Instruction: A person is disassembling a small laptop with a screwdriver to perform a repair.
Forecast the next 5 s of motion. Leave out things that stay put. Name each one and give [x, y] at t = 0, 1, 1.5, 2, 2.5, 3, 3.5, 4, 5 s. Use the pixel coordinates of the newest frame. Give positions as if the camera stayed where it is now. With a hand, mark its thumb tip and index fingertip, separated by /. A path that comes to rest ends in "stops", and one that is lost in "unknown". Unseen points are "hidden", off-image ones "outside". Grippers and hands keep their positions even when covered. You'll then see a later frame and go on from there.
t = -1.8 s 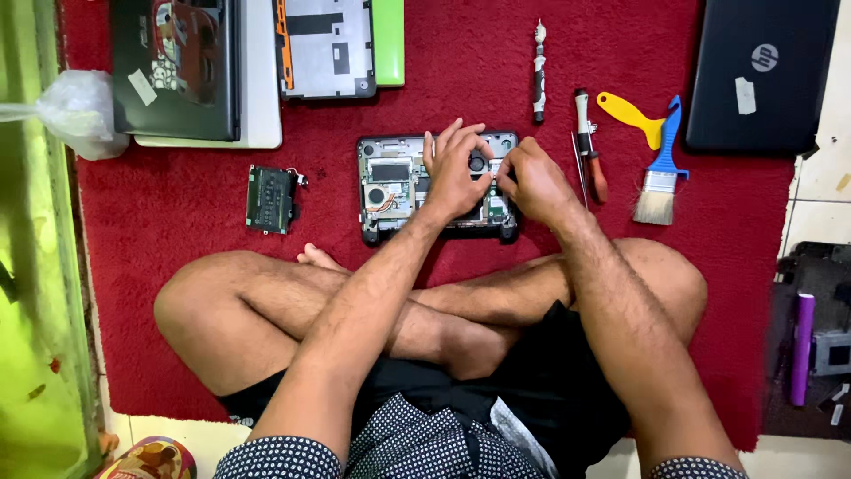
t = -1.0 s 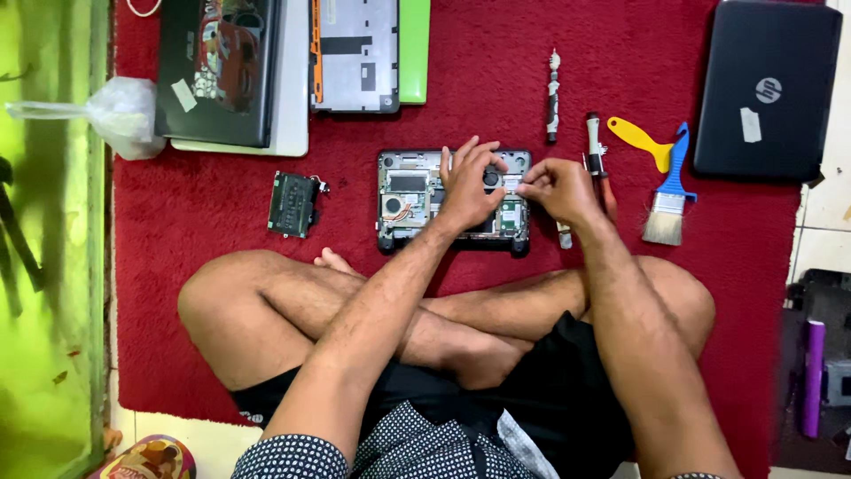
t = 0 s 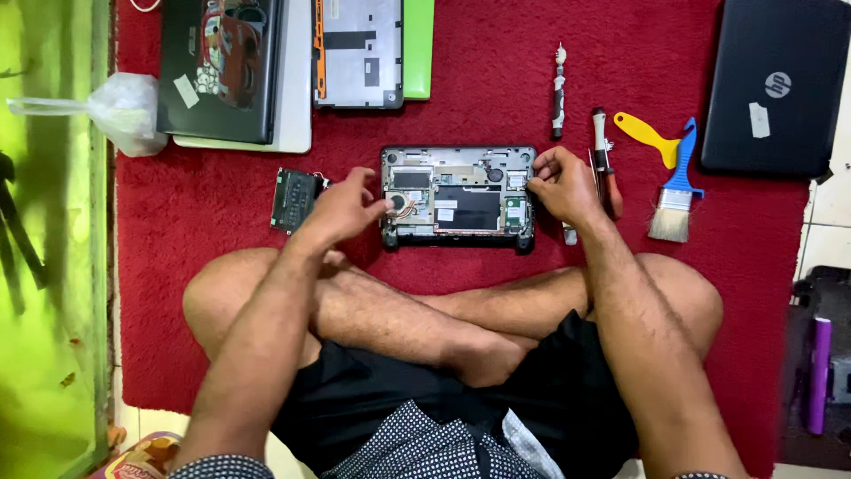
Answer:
black and white precision screwdriver: [558, 93] [558, 93] [558, 93] [558, 89] [560, 141] [567, 149] [536, 153] [520, 178] [520, 178]
left hand: [393, 208]/[380, 175] [400, 210]/[378, 154] [406, 204]/[384, 150] [361, 163]/[361, 149] [342, 190]/[338, 185] [346, 184]/[336, 184] [425, 188]/[422, 191] [464, 189]/[465, 184] [462, 190]/[463, 189]
right hand: [530, 185]/[535, 167] [532, 195]/[541, 167] [536, 188]/[546, 160] [550, 133]/[569, 114] [557, 170]/[560, 152] [556, 182]/[561, 158] [541, 163]/[554, 142] [521, 179]/[529, 164] [519, 184]/[520, 164]

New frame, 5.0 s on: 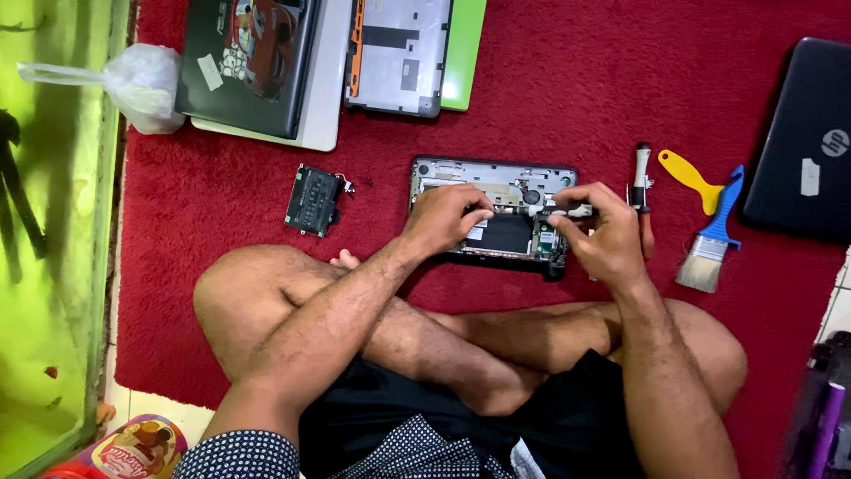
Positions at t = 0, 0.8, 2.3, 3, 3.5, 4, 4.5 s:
black and white precision screwdriver: [556, 213] [615, 169] [601, 170] [591, 170] [592, 165] [596, 155] [590, 168]
left hand: [489, 213]/[490, 211] [487, 216]/[489, 187] [480, 219]/[485, 195] [358, 181]/[374, 175] [364, 185]/[361, 172] [393, 174]/[381, 179] [479, 209]/[475, 206]
right hand: [551, 215]/[556, 195] [611, 163]/[627, 162] [586, 174]/[590, 143] [585, 171]/[579, 126] [586, 163]/[587, 135] [587, 160]/[596, 144] [587, 168]/[588, 141]

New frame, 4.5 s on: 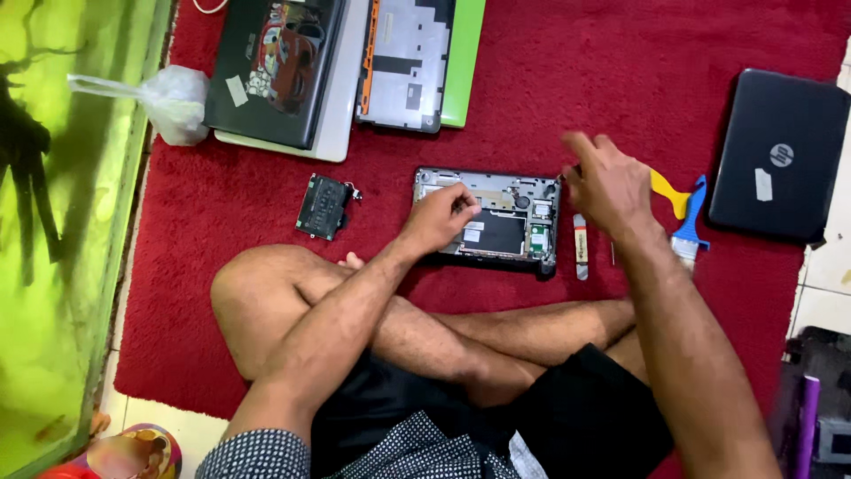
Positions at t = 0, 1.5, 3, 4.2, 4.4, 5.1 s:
black and white precision screwdriver: [574, 172] [585, 172] [554, 187] [534, 172] [526, 174] [532, 178]
left hand: [477, 209]/[473, 207] [473, 200]/[474, 206] [487, 201]/[487, 194] [480, 206]/[483, 187] [442, 192]/[447, 180] [373, 196]/[367, 188]
right hand: [572, 171]/[572, 147] [579, 187]/[582, 164] [540, 189]/[569, 169] [524, 171]/[531, 156] [525, 172]/[529, 157] [524, 181]/[533, 145]

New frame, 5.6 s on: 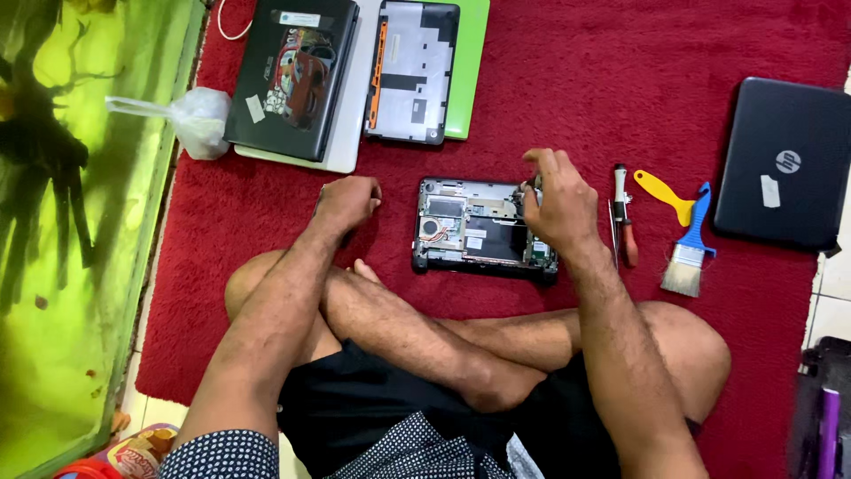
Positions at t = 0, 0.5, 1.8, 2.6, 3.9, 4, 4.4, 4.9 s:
black and white precision screwdriver: [533, 184] [537, 183] [518, 171] [507, 169] [468, 173] [465, 173] [460, 177] [459, 179]
left hand: [379, 204]/[377, 200] [387, 184]/[385, 186] [461, 198]/[462, 192] [462, 182]/[467, 183] [436, 187]/[458, 163] [432, 179]/[451, 156] [376, 171]/[385, 166] [388, 208]/[382, 197]
right hand: [522, 189]/[526, 161] [522, 188]/[531, 164] [510, 177]/[525, 137] [502, 168]/[532, 145] [459, 181]/[466, 169] [459, 182]/[466, 171] [461, 178]/[465, 169] [458, 182]/[455, 164]

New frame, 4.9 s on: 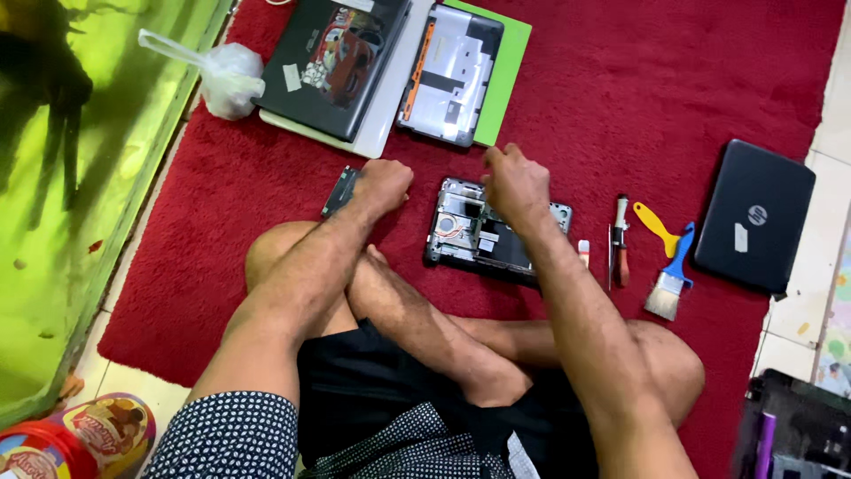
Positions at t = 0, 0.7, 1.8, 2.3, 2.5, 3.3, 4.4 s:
left hand: [405, 197]/[400, 186] [416, 187]/[411, 186] [422, 170]/[410, 175] [423, 174]/[419, 180] [424, 168]/[415, 182] [429, 173]/[424, 177] [428, 172]/[422, 177]
right hand: [487, 181]/[487, 164] [496, 180]/[509, 172] [485, 177]/[481, 158] [491, 178]/[488, 154] [487, 177]/[483, 155] [492, 181]/[491, 154] [486, 180]/[484, 157]

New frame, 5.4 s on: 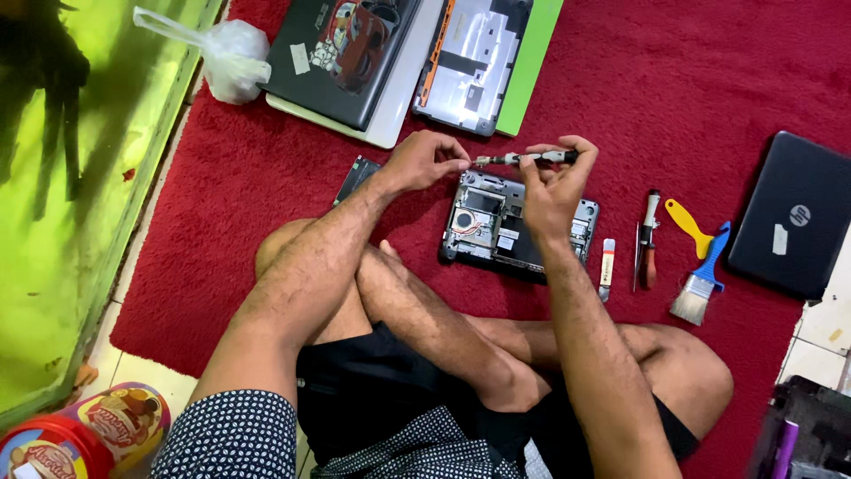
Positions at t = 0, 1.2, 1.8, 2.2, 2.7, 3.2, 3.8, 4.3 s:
black and white precision screwdriver: [527, 158] [487, 152] [472, 164] stops
left hand: [468, 166]/[468, 161] [445, 190]/[471, 158] [434, 180]/[442, 170] [424, 196]/[420, 189] [432, 175]/[425, 176] [442, 168]/[435, 172] [439, 173]/[436, 171] [427, 142]/[424, 151]
right hand: [526, 155]/[565, 138] [478, 156]/[484, 142] [469, 158]/[475, 146] [469, 158]/[472, 149] [477, 157]/[466, 137] [472, 158]/[462, 131] stops

